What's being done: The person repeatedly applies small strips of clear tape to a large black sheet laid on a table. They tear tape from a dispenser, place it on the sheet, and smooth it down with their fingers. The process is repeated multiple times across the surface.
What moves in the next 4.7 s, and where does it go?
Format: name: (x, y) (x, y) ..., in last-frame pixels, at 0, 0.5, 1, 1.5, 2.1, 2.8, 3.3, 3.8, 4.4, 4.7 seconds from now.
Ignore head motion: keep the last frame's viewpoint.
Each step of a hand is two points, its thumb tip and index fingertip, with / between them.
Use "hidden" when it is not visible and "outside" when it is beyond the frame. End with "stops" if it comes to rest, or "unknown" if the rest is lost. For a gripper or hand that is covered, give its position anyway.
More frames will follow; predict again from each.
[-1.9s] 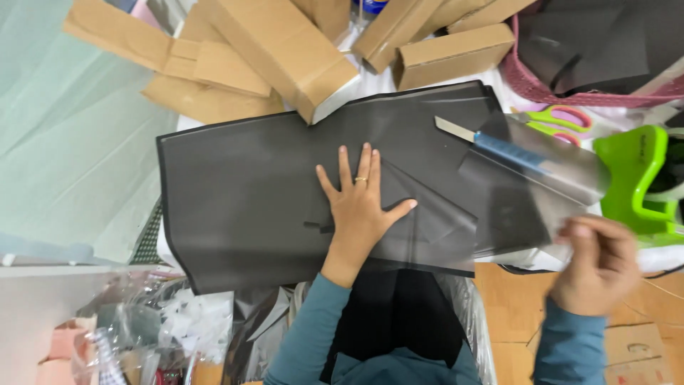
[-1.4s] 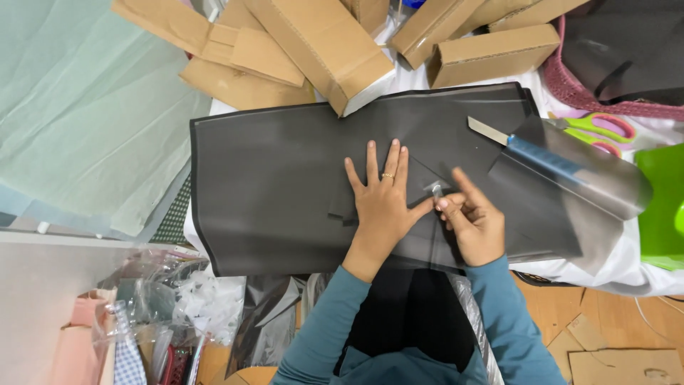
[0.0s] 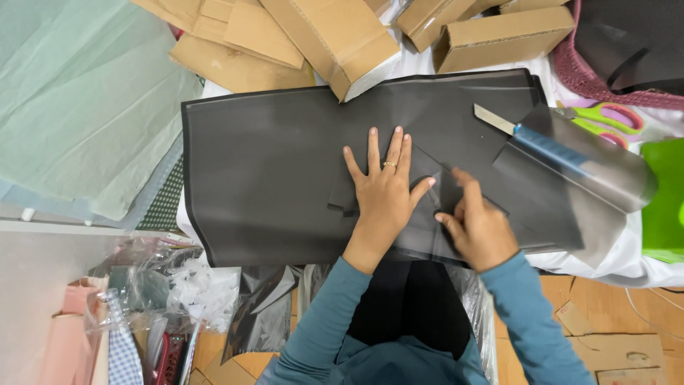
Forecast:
translucent black wrapping sheet: (438, 209) (444, 205) (451, 202) (451, 204) (455, 207) (452, 218) (454, 219) stops
left hand: (432, 180)/(406, 139) (431, 160)/(407, 138) (424, 149)/(406, 139) (407, 164)/(407, 140) (407, 172)/(419, 140) (440, 219)/(413, 141) stops
right hand: (440, 218)/(456, 174) (409, 253)/(409, 239) (433, 233)/(421, 207) (437, 241)/(434, 218) (435, 254)/(433, 223) (526, 276)/(507, 255) outside outside outside outside

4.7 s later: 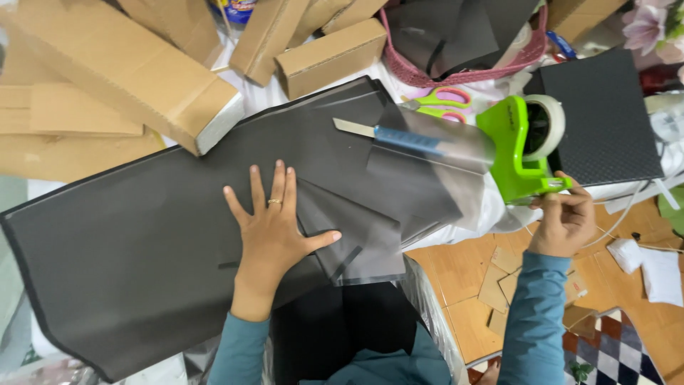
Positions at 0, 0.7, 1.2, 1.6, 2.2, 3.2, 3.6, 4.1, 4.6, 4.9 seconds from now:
translucent black wrapping sheet: (353, 233) (352, 226) (348, 224) (345, 222) (354, 222) (458, 39) (430, 37) (426, 43) stops
translucent black wrapping sheet: hidden hidden hidden hidden hidden (249, 216) (249, 216) (249, 216) (240, 274) (226, 301)
strip of clear tape: (554, 185) (363, 207) (330, 211) (327, 206) hidden hidden hidden hidden hidden hidden
left hand: (341, 237)/(287, 169) (341, 236)/(287, 171) (338, 237)/(289, 171) (337, 230)/(289, 174) (316, 208)/(285, 172) (299, 200)/(257, 160) (295, 198)/(254, 160) (298, 214)/(282, 179) (316, 288)/(303, 228) (305, 277)/(307, 280)
right hand: (553, 193)/(553, 203) (371, 213)/(372, 191) (335, 214)/(337, 185) (331, 207)/(338, 175) (374, 235)/(384, 209) (511, 17)/(526, 2) (463, 11)/outside (340, 223)/(327, 199) (353, 254)/(333, 223) (376, 250)/(356, 243)

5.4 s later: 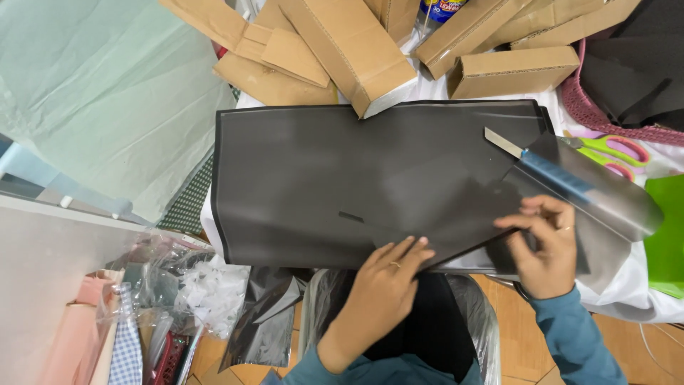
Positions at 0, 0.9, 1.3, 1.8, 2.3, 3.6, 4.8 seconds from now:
translucent black wrapping sheet: (449, 209) (460, 225) (451, 210) (445, 205) (450, 205) (521, 196) (558, 203)
left hand: (410, 271)/(428, 252) (442, 206)/(440, 175) (444, 209)/(452, 164) (444, 207)/(444, 165) (446, 205)/(444, 162) (465, 207)/(440, 156) (466, 204)/(442, 156)
right hand: (517, 229)/(500, 221) (499, 206)/(488, 175) (484, 234)/(460, 204) (469, 244)/(450, 218) (473, 243)/(453, 217) outside outside

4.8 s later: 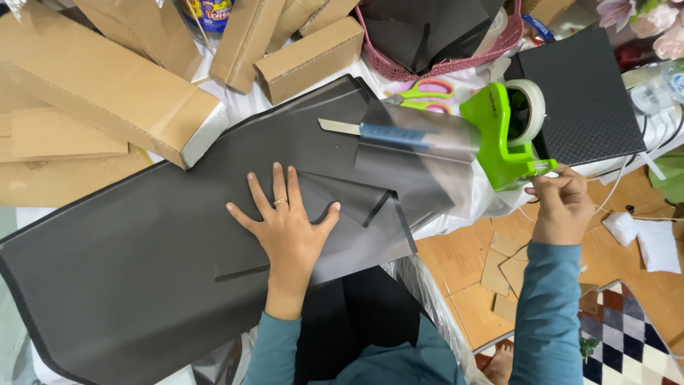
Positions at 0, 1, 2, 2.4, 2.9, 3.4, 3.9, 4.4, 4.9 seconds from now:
translucent black wrapping sheet: (351, 227) (350, 224) (341, 225) (340, 226) (339, 227) (345, 220) (351, 211) stops
strip of clear tape: (540, 171) (424, 193) (328, 200) (327, 198) (334, 205) stops
left hand: (335, 201)/(289, 169) (337, 203)/(287, 169) (316, 195)/(289, 173) (317, 196)/(290, 172) (317, 196)/(289, 173) (307, 183)/(293, 172) (304, 180)/(292, 172) (296, 194)/(290, 170) (314, 198)/(289, 168)
right hand: (541, 179)/(541, 188) (431, 183)/(427, 186) (341, 199)/(343, 168) (334, 197)/(341, 166) (347, 221)/(347, 184) (310, 280)/(304, 264) (361, 233)/(349, 226) (366, 228)/(347, 217) (365, 225)/(348, 216)

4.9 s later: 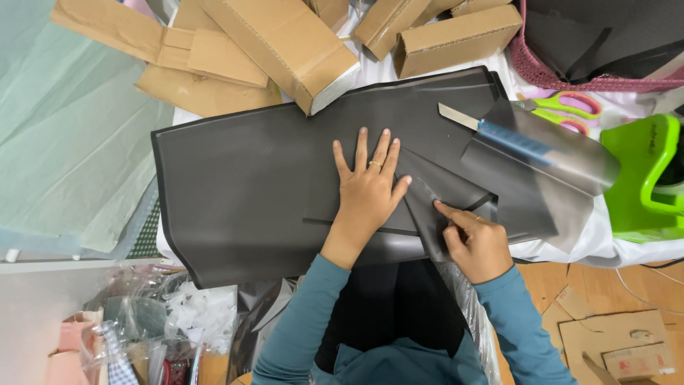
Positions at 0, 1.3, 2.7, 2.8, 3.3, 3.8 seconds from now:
strip of clear tape: hidden outside outside (666, 244) (488, 208) (422, 217)
left hand: (409, 179)/(396, 143) (427, 197)/(395, 140) (427, 199)/(395, 141) stops
right hand: (451, 222)/(436, 207) outside outside outside (501, 214)/(492, 212) (432, 218)/(425, 228)

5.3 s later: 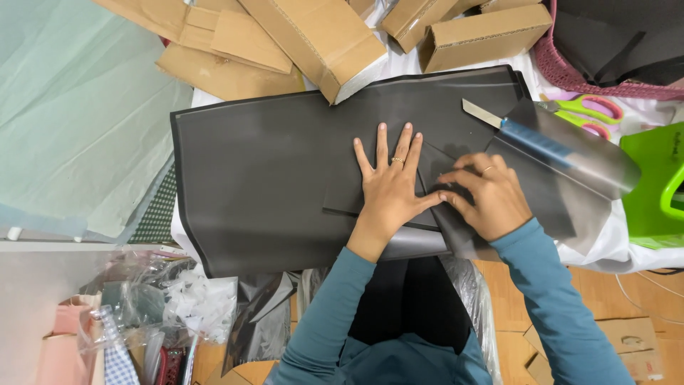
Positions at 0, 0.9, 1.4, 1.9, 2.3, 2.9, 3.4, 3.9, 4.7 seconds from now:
translucent black wrapping sheet: (460, 198) (462, 197) (461, 198) (463, 195) (466, 198) (620, 113) (615, 39) (613, 25) (613, 25)
translucent black wrapping sheet: (383, 171) (383, 171) (383, 171) (383, 171) (383, 171) (383, 171) (383, 171) (394, 165) (406, 167)
strip of clear tape: (442, 186) (452, 173) (449, 170) (445, 170) hidden hidden hidden hidden hidden
left hand: (446, 196)/(418, 136) (452, 197)/(417, 136) (452, 198)/(418, 136) (459, 193)/(418, 137) (449, 168)/(417, 136) (435, 166)/(403, 119) (436, 186)/(414, 131) (440, 199)/(427, 144) (434, 171)/(427, 135)
right hand: (446, 198)/(445, 182) (455, 174)/(459, 175) (455, 175)/(456, 178) (448, 179)/(467, 181) (461, 200)/(490, 183) (653, 137)/outside (663, 38)/outside (583, 81)/(614, 36) (442, 181)/(455, 160)

